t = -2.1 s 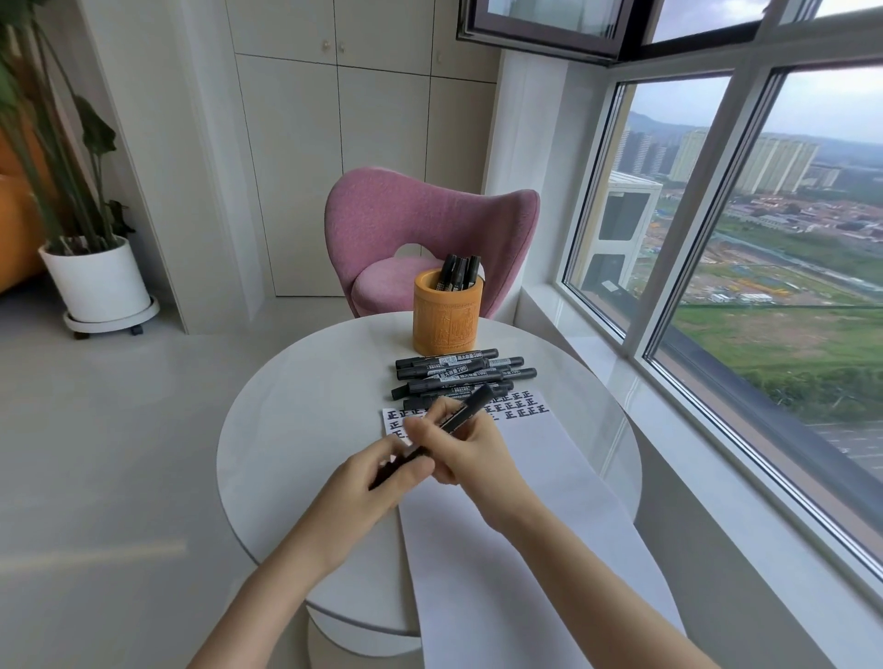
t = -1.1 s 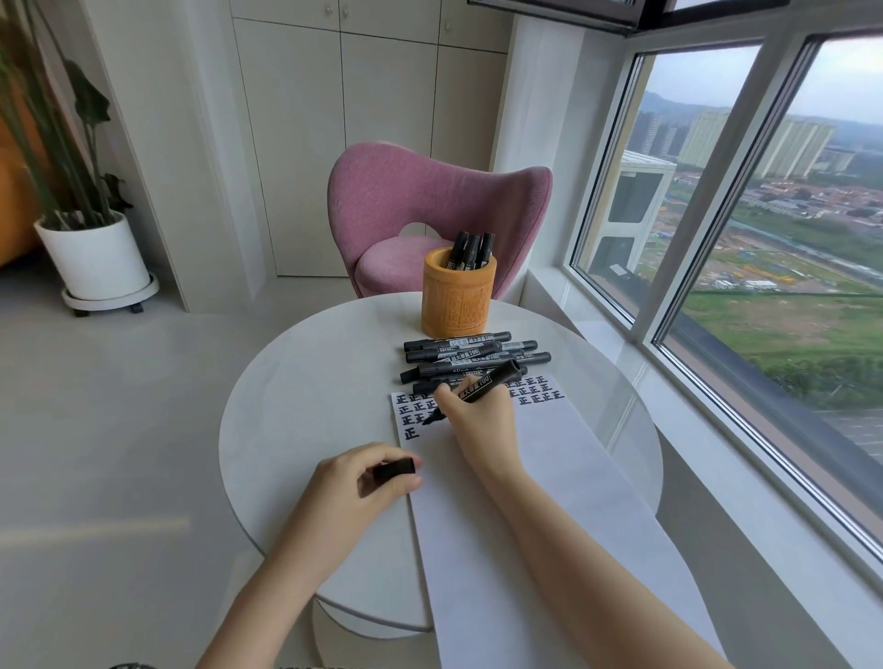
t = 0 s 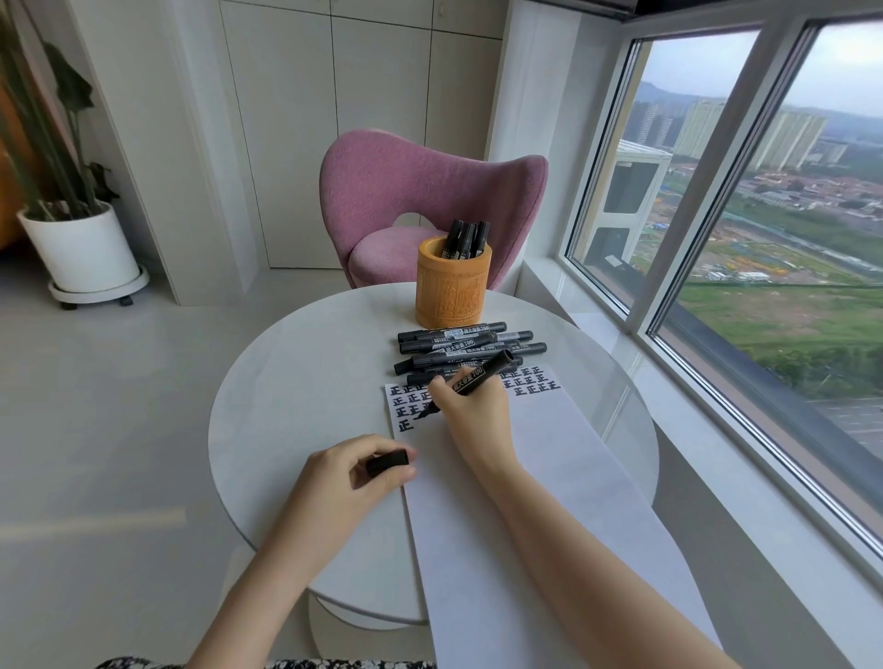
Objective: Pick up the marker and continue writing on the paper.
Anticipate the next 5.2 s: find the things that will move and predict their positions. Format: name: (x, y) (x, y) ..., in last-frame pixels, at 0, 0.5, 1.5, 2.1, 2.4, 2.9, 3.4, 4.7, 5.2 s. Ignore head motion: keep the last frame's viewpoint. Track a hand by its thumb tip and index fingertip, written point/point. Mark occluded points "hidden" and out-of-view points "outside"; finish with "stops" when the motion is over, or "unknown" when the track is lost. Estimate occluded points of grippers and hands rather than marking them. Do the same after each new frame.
black marker: (468, 382) (468, 384) (465, 385) (467, 384) (467, 385) (476, 383) (488, 382) (445, 375) (486, 255)
black marker cap: (386, 462) (387, 463) (387, 463) (387, 463) (387, 463) (387, 462) (382, 443) (406, 392) hidden
left hand: (413, 470)/(417, 456) (413, 471)/(417, 457) (413, 471)/(417, 457) (413, 473)/(417, 459) (413, 471)/(417, 459) (413, 471)/(417, 458) (412, 451)/(415, 437) (442, 384)/(429, 396) (416, 350)/(418, 359)
right hand: (439, 383)/(452, 402) (436, 390)/(453, 402) (433, 387)/(455, 406) (433, 390)/(454, 405) (437, 391)/(460, 404) (446, 388)/(460, 399) (441, 365)/(486, 391) (463, 385)/(472, 371) (481, 246)/(495, 220)

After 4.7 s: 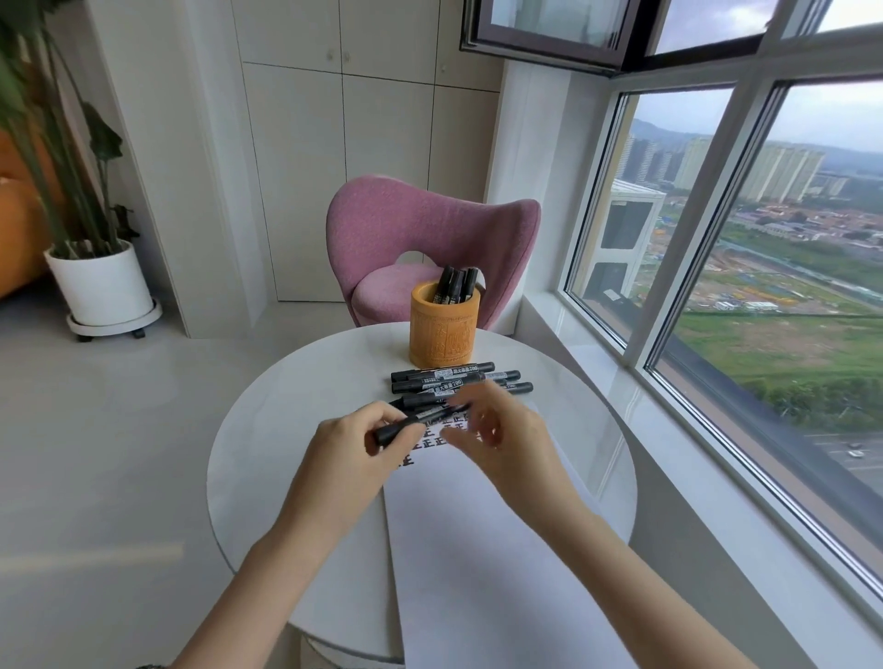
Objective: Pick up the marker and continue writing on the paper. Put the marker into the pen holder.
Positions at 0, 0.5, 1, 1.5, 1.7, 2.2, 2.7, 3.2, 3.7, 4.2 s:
black marker: (425, 418) (469, 305) (461, 268) (462, 283) stops
black marker: hidden hidden hidden hidden (443, 394) (451, 392) (455, 423) (446, 421) (473, 411) (464, 419)
black marker cap: hidden hidden hidden hidden hidden hidden (407, 447) (395, 450) (367, 453) (370, 456)
left hand: (422, 426)/(410, 437) (403, 392)/(404, 400) (397, 405)/(401, 396) (407, 413)/(410, 399) (408, 422)/(411, 407) (405, 420)/(408, 413) (434, 443)/(438, 425) (429, 435)/(432, 451) (384, 460)/(385, 444) (385, 460)/(392, 450)
right hand: (442, 427)/(450, 414) (464, 295)/(477, 272) (458, 266)/(471, 234) (464, 291)/(459, 273) (471, 343)/(457, 338) (456, 423)/(451, 442) (431, 412)/(449, 434) (425, 417)/(442, 432) (425, 398)/(448, 427) (434, 417)/(451, 436)

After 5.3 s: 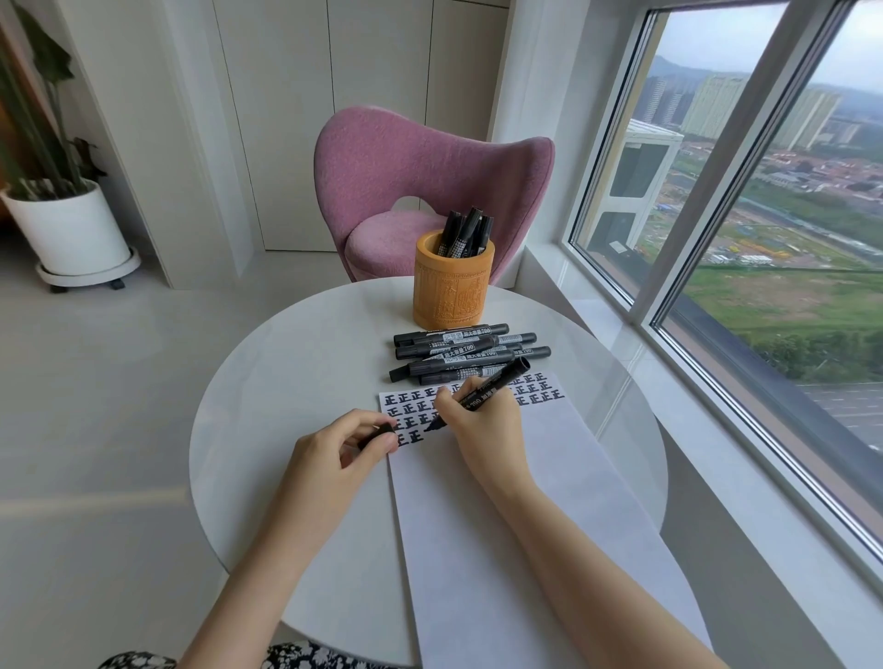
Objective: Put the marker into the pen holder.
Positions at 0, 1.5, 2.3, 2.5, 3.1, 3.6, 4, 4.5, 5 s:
black marker: (480, 393) (478, 394) (482, 393) (491, 391) (497, 380) (483, 389) (454, 372) (460, 332) (505, 213)
black marker cap: (375, 436) (376, 437) (375, 436) (375, 436) (387, 417) (421, 418) (410, 388) hidden hidden
left hand: (392, 438)/(399, 427) (392, 439)/(399, 427) (392, 439)/(399, 426) (393, 440)/(400, 428) (405, 425)/(392, 409) (440, 425)/(425, 418) (432, 388)/(428, 380) (446, 340)/(442, 332) (415, 366)/(423, 360)
right hand: (443, 391)/(464, 414) (438, 397)/(463, 418) (447, 400)/(471, 414) (452, 395)/(468, 412) (455, 361)/(505, 394) (452, 382)/(488, 402) (463, 335)/(470, 403) (451, 345)/(462, 336) (512, 204)/(542, 160)

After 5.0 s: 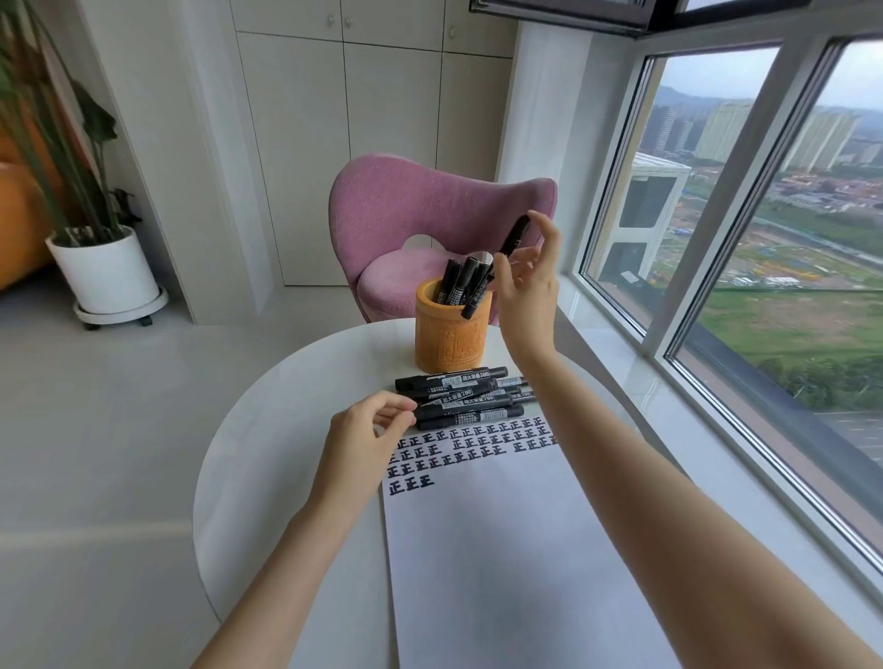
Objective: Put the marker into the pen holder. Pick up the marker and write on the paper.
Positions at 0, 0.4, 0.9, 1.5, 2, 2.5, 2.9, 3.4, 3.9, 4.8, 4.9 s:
black marker: (495, 266) (487, 267) (476, 283) stops
black marker: (462, 407) (462, 407) (449, 409) (452, 398) (478, 430) (469, 441) (500, 426) (485, 438) stops
black marker cap: hidden hidden hidden hidden (431, 454) (414, 465) (366, 463) (373, 471) stops
left hand: (411, 414)/(419, 408) (411, 408)/(418, 402) (419, 417)/(425, 396) (414, 405)/(422, 391) (453, 446)/(455, 440) (455, 456)/(454, 451) (391, 461)/(388, 450) (396, 472)/(400, 459) stops
right hand: (503, 257)/(529, 216) (489, 266)/(505, 234) (487, 299)/(490, 255) (492, 386)/(485, 394) (444, 425)/(460, 442) (444, 427)/(461, 448) (447, 404)/(473, 437) (453, 434)/(471, 456) (450, 432)/(470, 457) (451, 437)/(473, 456) (451, 441)/(472, 457)

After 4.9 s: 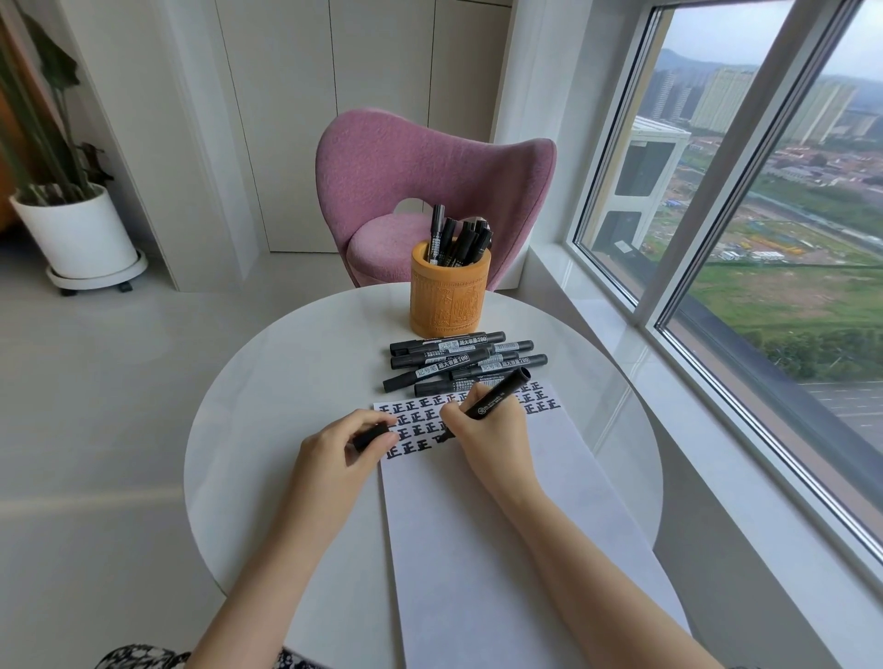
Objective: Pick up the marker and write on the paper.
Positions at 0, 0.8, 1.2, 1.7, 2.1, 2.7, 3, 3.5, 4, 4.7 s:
black marker: (484, 404) (485, 402) (482, 404) (483, 404) (490, 402) (506, 396) (492, 392) (464, 419) (427, 395) (474, 238)
black marker cap: (368, 436) (369, 437) (368, 436) (369, 436) (369, 435) (375, 432) (389, 428) (408, 442) (384, 405) hidden
left hand: (394, 435)/(398, 424) (393, 435)/(397, 425) (393, 436)/(397, 426) (393, 436)/(397, 425) (393, 436)/(399, 426) (398, 436)/(388, 419) (415, 434)/(399, 420) (439, 447)/(419, 446) (412, 392)/(410, 399) (407, 385)/(413, 384)
right hand: (448, 405)/(471, 421) (448, 399)/(467, 421) (446, 404)/(471, 422) (444, 407)/(472, 426) (454, 411)/(476, 421) (468, 365)/(471, 399) (454, 370)/(497, 398) (441, 407)/(474, 426) (440, 385)/(457, 392) (479, 229)/(503, 180)

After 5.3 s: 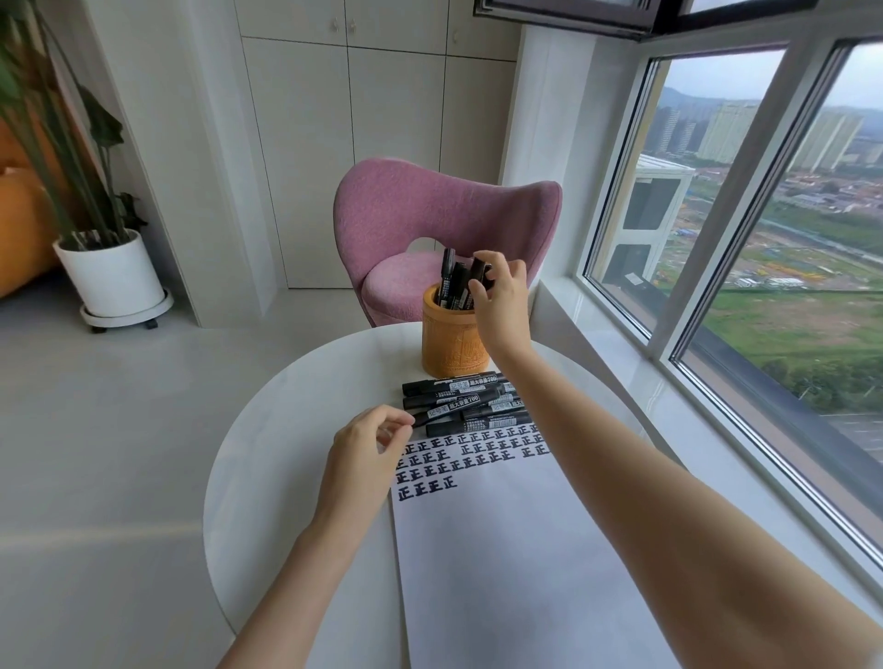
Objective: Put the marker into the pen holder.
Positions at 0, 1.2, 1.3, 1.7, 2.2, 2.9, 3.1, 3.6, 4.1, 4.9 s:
black marker: (455, 406) (457, 396) (476, 414) (487, 430) (477, 440) (516, 440) (515, 443) stops
black marker cap: hidden hidden hidden (442, 450) (425, 467) (398, 472) stops
left hand: (406, 425)/(414, 424) (411, 415)/(415, 407) (427, 428)/(434, 418) (466, 440)/(480, 423) (474, 450)/(485, 435) (420, 476)/(420, 466) stops
right hand: (477, 279)/(475, 254) (468, 395)/(465, 419) (462, 392)/(470, 428) (453, 422)/(473, 442) (447, 428)/(468, 447) (478, 433)/(500, 460) (478, 436)/(497, 460) (473, 436)/(494, 461) (480, 437)/(498, 460) (481, 441)/(502, 461)

